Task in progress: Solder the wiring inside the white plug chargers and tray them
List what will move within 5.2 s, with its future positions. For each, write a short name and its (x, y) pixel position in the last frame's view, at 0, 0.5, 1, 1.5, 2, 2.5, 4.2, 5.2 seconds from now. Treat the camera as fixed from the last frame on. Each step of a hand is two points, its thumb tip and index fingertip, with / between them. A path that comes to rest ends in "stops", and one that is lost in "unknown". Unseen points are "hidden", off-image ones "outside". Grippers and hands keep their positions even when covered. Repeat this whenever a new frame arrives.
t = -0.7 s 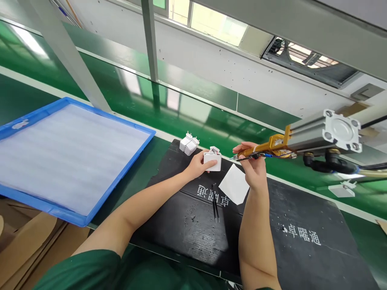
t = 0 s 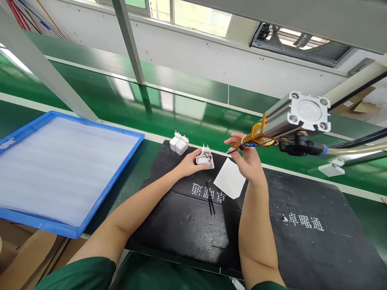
gold and silver pneumatic dispensing gun: (269, 129) (264, 130) (261, 126) (259, 128) (263, 128) (266, 128) (247, 126) (257, 141)
white plug charger: (205, 160) (210, 162) (222, 170) (226, 172) (195, 183) (194, 177) (212, 122) (212, 122)
white plug charger: (332, 169) (332, 169) (332, 169) (332, 169) (332, 169) (332, 169) (332, 169) (273, 153)
left hand: (208, 166)/(208, 156) (208, 162)/(208, 155) (205, 165)/(213, 151) (208, 168)/(207, 162) (213, 171)/(210, 161) (211, 167)/(206, 159) (194, 121)/(185, 105) (229, 149)/(227, 130)

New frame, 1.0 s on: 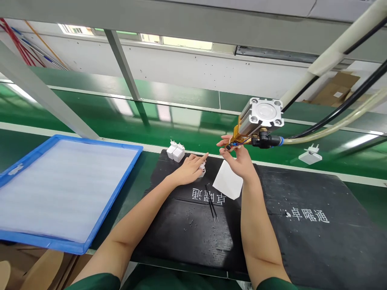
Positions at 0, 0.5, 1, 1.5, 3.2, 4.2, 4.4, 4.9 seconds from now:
gold and silver pneumatic dispensing gun: (245, 126) (247, 129) (248, 129) (248, 129) (247, 127) (260, 141) (258, 136) (250, 132)
white plug charger: (201, 168) (209, 170) (187, 185) (186, 179) (191, 130) stops
white plug charger: (310, 156) (310, 156) (310, 156) (310, 156) (310, 156) (254, 150) (219, 163) (196, 166)
left hand: (202, 169)/(208, 155) (206, 172)/(204, 166) (211, 174)/(207, 165) (209, 171)/(203, 164) (188, 129)/(177, 115) (223, 151)/(220, 134) (196, 165)/(203, 145) (199, 168)/(200, 155)

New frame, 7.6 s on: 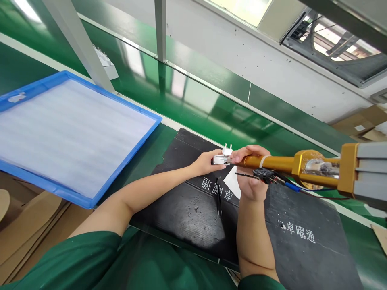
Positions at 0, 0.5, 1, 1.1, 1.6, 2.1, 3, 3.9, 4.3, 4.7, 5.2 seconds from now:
gold and silver pneumatic dispensing gun: (336, 151) (334, 146) (363, 166) stops
white plug charger: (221, 158) (220, 156) (225, 170) (225, 172) (228, 176) (228, 177) (226, 173) (228, 173) stops
left hand: (225, 167)/(225, 156) (222, 165)/(218, 153) (226, 178)/(227, 167) (227, 180)/(228, 169) (223, 181)/(230, 173) (222, 181)/(230, 174) (235, 173)/(226, 170) (239, 172)/(226, 169) (236, 179)/(230, 168) (229, 177)/(234, 165) (226, 168)/(232, 162)

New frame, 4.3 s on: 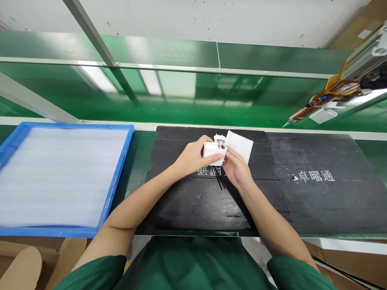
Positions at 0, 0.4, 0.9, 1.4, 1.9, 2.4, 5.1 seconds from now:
white plug charger: (214, 152) (218, 151) (217, 151) (216, 154) (218, 154) (218, 154) (165, 139)
white plug charger: (323, 115) (323, 115) (323, 115) (323, 115) (323, 115) (323, 115) (210, 144)
left hand: (222, 156)/(215, 147) (218, 155)/(219, 141) (211, 149)/(215, 140) (213, 152)/(221, 143) (213, 153)/(221, 144) (214, 155)/(224, 145) unknown
right hand: (225, 149)/(214, 143) (234, 144)/(226, 143) (225, 151)/(227, 139) (221, 155)/(218, 147) (223, 154)/(220, 146) (219, 154)/(222, 142) (207, 153)/(210, 138)

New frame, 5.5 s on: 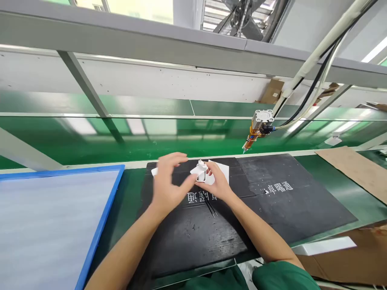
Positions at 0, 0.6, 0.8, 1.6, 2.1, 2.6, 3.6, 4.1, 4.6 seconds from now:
gold and silver pneumatic dispensing gun: (256, 129) (256, 129) (256, 129) (253, 129) (217, 137) (220, 137) (225, 147) (225, 145) (221, 137)
white plug charger: (200, 172) (205, 174) (204, 173) (189, 170) (184, 169) (184, 169) (187, 174) (187, 174) (177, 163)
left hand: (200, 174)/(193, 159) (198, 170)/(199, 163) (199, 173)/(202, 171) (197, 174)/(193, 164) (193, 173)/(190, 165) (194, 172)/(191, 165) (201, 177)/(194, 171) (199, 178)/(195, 169) (187, 166)/(183, 158)
right hand: (196, 181)/(200, 164) (198, 181)/(203, 164) (199, 180)/(205, 164) (234, 148)/(237, 140) (189, 165)/(191, 148) (191, 163)/(193, 150) (189, 175)/(188, 163) (190, 176)/(189, 163) (195, 166)/(195, 152)

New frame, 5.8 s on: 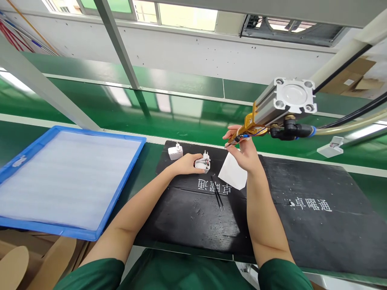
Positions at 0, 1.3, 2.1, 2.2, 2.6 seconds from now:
left hand: (205, 172)/(202, 166) (208, 170)/(209, 164) (209, 169)/(210, 161) stops

